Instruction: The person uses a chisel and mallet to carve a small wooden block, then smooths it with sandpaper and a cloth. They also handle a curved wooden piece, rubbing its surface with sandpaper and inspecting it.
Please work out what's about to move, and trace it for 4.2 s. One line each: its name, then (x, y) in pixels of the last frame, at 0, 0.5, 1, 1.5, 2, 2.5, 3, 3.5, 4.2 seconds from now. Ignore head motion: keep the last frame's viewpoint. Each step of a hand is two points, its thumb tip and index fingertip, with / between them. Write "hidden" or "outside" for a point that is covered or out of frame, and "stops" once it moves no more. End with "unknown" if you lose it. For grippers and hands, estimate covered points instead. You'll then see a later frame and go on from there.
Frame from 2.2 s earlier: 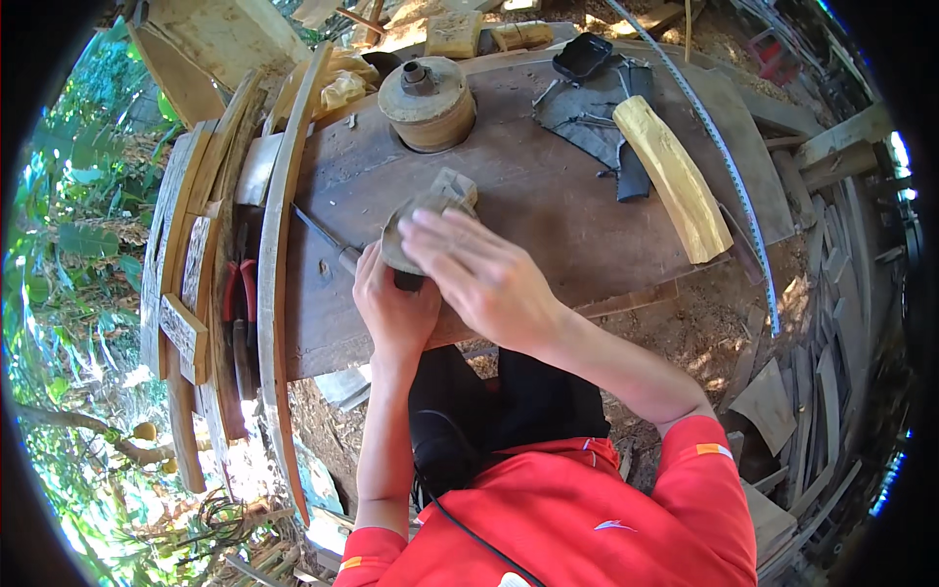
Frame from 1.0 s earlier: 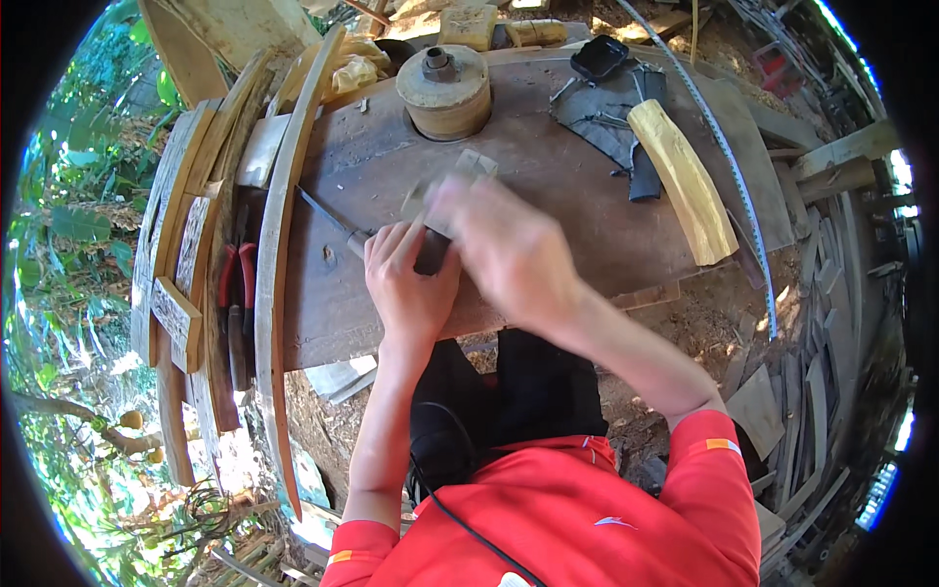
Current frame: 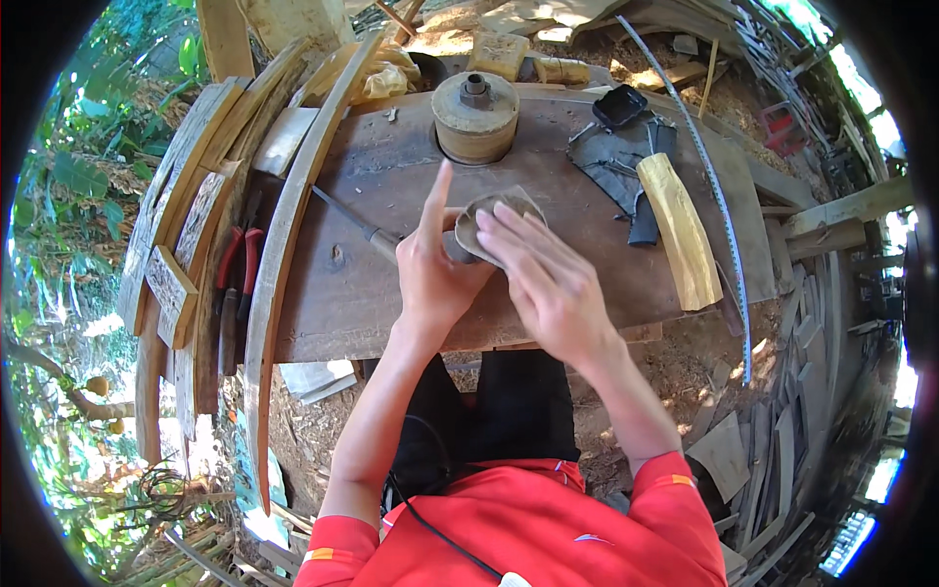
small wooden block: (491, 220) (490, 229) (472, 233) (504, 210) (504, 221) (519, 206) (518, 204) (519, 208) (513, 203)
round sandpaper disc: (487, 227) (510, 181) (486, 209) (469, 225) (534, 184) (502, 222) (481, 221) (483, 234) (478, 218)
left hand: (503, 247)/(442, 160) (495, 240)/(389, 157) (496, 241)/(389, 159) (495, 240)/(387, 162) (503, 250)/(478, 216) (502, 252)/(457, 183) (507, 254)/(435, 169) (506, 244)/(434, 166) (505, 249)/(398, 170)
right hand: (517, 260)/(498, 220) (503, 241)/(490, 206) (491, 260)/(475, 225) (499, 245)/(482, 209) (544, 217)/(533, 182) (519, 271)/(497, 239) (510, 251)/(496, 215) (510, 253)/(496, 221) (506, 235)/(492, 203)

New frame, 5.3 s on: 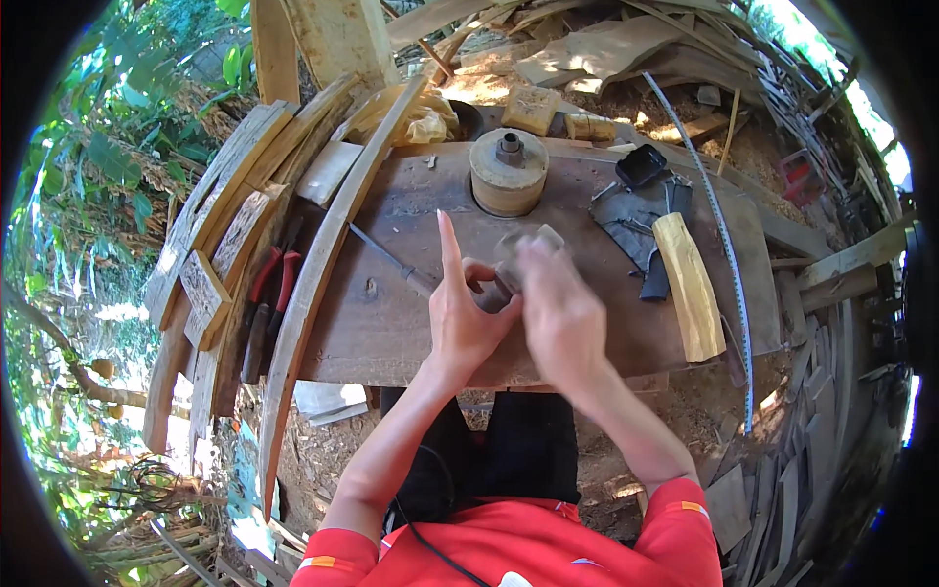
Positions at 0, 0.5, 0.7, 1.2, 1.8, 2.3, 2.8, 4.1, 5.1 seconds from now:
small wooden block: (514, 264) (530, 253) (526, 266) (542, 270) (544, 266) (539, 262) (521, 274) (534, 270) (513, 295)
round sandpaper disc: (525, 252) (497, 278) (578, 230) (540, 279) (526, 270) (522, 276) (540, 254) (530, 277) (541, 273)
left hand: (517, 295)/(430, 217) (510, 296)/(426, 221) (513, 299)/(507, 262) (537, 317)/(465, 221) (534, 314)/(454, 218) (537, 311)/(459, 214) (537, 311)/(461, 213) (528, 313)/(460, 218) (494, 293)/(484, 256)
right hand: (542, 274)/(538, 247) (523, 290)/(515, 262) (580, 259)/(575, 229) (558, 301)/(551, 267) (540, 295)/(531, 264) (539, 293)/(531, 261) (544, 289)/(533, 256) (551, 287)/(542, 263) (545, 313)/(536, 276)

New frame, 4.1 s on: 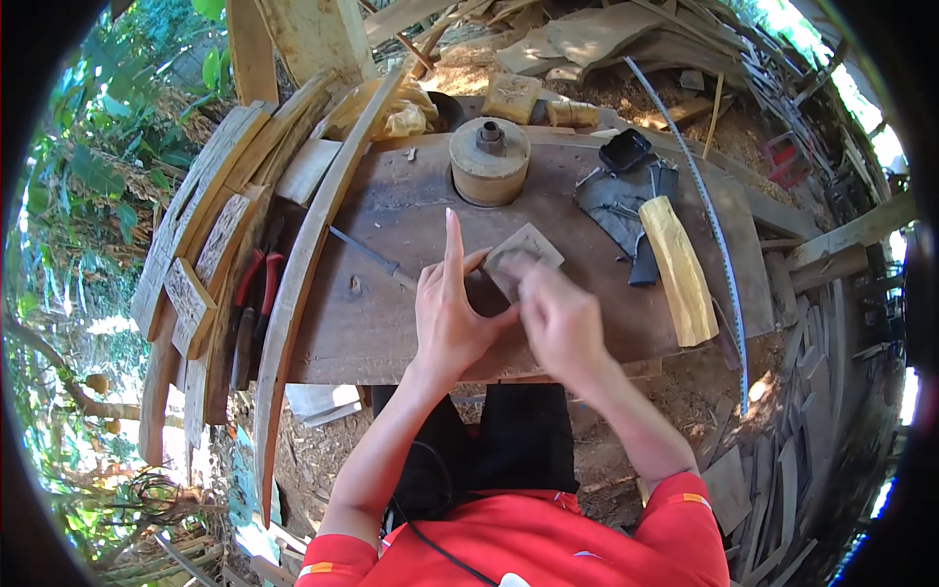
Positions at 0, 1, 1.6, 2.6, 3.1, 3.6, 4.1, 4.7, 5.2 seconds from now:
small wooden block: (519, 260) (499, 286) (503, 261) (488, 275) (497, 270) (502, 265) (506, 258) (486, 275) (489, 271)
round sandpaper disc: (515, 267) (531, 264) (492, 272) (520, 238) (524, 258) (492, 279) (487, 278) (514, 239) (496, 264)
left hand: (515, 304)/(441, 210) (479, 285)/(468, 248) (497, 306)/(420, 225) (500, 302)/(406, 227) (493, 300)/(407, 226) (496, 298)/(404, 225) (498, 303)/(402, 226) (496, 299)/(407, 224) (498, 297)/(410, 226)
right hand: (537, 277)/(527, 253) (532, 303)/(521, 266) (509, 302)/(496, 268) (506, 289)/(497, 255) (505, 305)/(498, 272) (502, 311)/(492, 281) (501, 298)/(491, 268) (505, 288)/(496, 258) (505, 296)/(490, 270)

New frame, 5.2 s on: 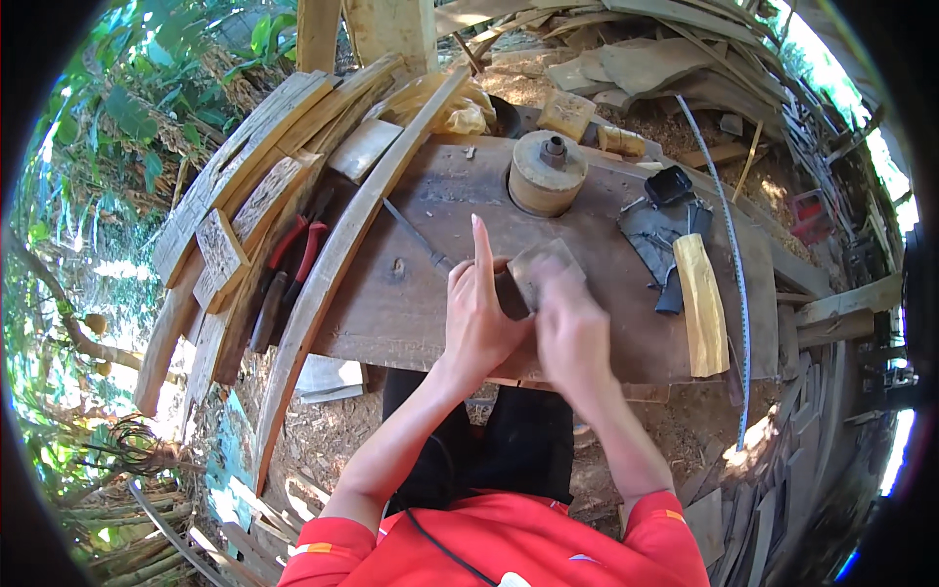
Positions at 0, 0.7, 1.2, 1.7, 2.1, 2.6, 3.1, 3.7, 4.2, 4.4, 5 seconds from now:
small wooden block: (534, 276) (547, 268) (536, 273) (541, 274) (540, 273) (540, 274) (544, 274) (515, 298) (522, 298) (518, 297) (508, 294)
round sandpaper disc: (547, 270) (533, 269) (563, 231) (721, 278) stops
yellow wooden mallet stick: (703, 304) (703, 304) (703, 304) (703, 304) (740, 296) (761, 307) stops
dark grey cloth: (657, 242) (657, 242) (657, 242) (657, 242) (657, 242) (657, 242) (671, 245) (585, 272) (592, 281) (574, 258) (580, 269)
right hand: (544, 302)/(535, 275) (543, 295)/(538, 267) (580, 253)/(575, 228) (711, 272)/(738, 252) (727, 278)/(745, 269) (757, 297)/(780, 285) (697, 257)/(706, 267) (526, 294)/(546, 262) (548, 304)/(556, 259) (526, 278)/(541, 237) (535, 304)/(550, 260)

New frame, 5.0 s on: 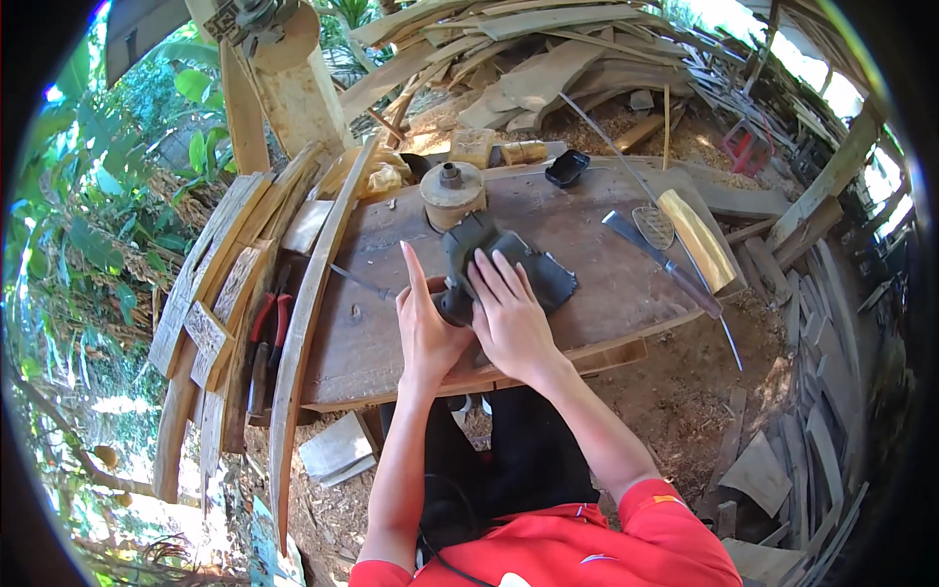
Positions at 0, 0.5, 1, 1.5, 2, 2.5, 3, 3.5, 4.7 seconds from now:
small wooden block: (452, 305) (459, 309) (467, 313) (475, 329) (481, 324) (487, 318) (493, 312) (518, 345) (461, 332)
dark grey cloth: (508, 264) (512, 265) (513, 270) (503, 274) (517, 291) (528, 295) (522, 314) (545, 310) (489, 331)
left hand: (477, 313)/(403, 245) (492, 319)/(465, 271) (486, 310)/(474, 284) (466, 296)/(472, 304) (494, 311)/(490, 304) (499, 330)/(489, 296) (485, 337)/(474, 294) (521, 348)/(509, 316) (458, 325)/(425, 291)
right hand: (480, 308)/(480, 266) (494, 282)/(488, 256) (505, 271)/(510, 239) (493, 292)/(489, 265) (513, 327)/(504, 297) (515, 328)/(522, 285) (508, 349)/(485, 320) (550, 318)/(527, 316) (495, 350)/(475, 346)

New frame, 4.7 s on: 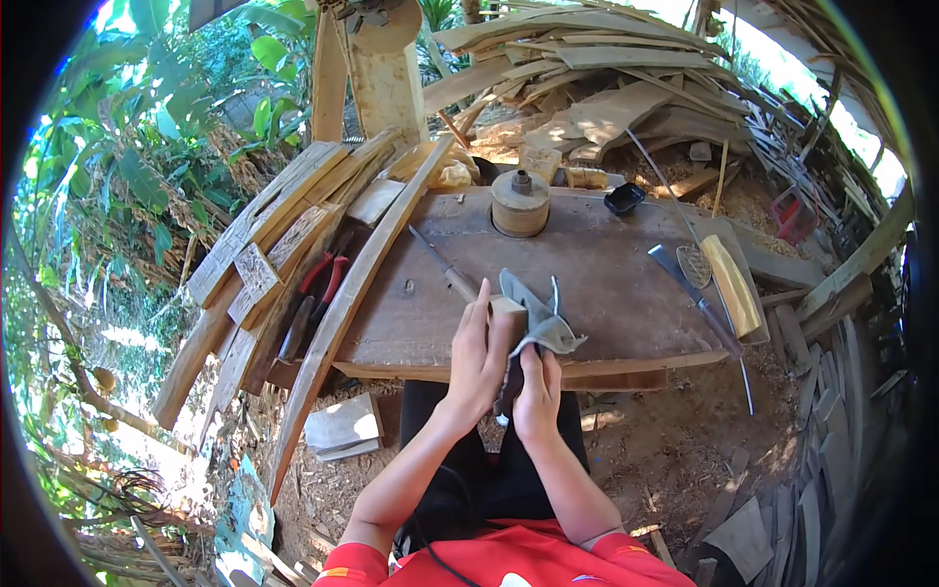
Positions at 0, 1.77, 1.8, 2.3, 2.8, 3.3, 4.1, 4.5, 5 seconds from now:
small wooden block: (506, 323) (520, 330) (517, 326) (538, 330) (605, 325) (600, 321) (600, 323) (605, 320) (622, 318)
dark grey cloth: (538, 320) (552, 306) (556, 316) (576, 331) (626, 295) (622, 293) (622, 292) (626, 293) (591, 260)
thin chisel with light wooden handle: (450, 271) (450, 271) (450, 271) (450, 271) (450, 271) (450, 271) (479, 284) (404, 271) (383, 312)
left hand: (506, 315)/(482, 279) (513, 331)/(501, 300) (510, 325)/(498, 297) (527, 323)/(539, 303) (458, 286)/(451, 270) (375, 248)/(365, 253) (470, 297)/(485, 276) (434, 325)/(445, 293) (397, 287)/(400, 244)
right hand: (534, 347)/(515, 340) (518, 352)/(506, 353) (516, 361)/(504, 356) (539, 365)/(545, 340) (624, 311)/(624, 295) (624, 315)/(623, 296) (625, 312)/(625, 294) (627, 316)/(627, 295) (591, 312)/(583, 294)

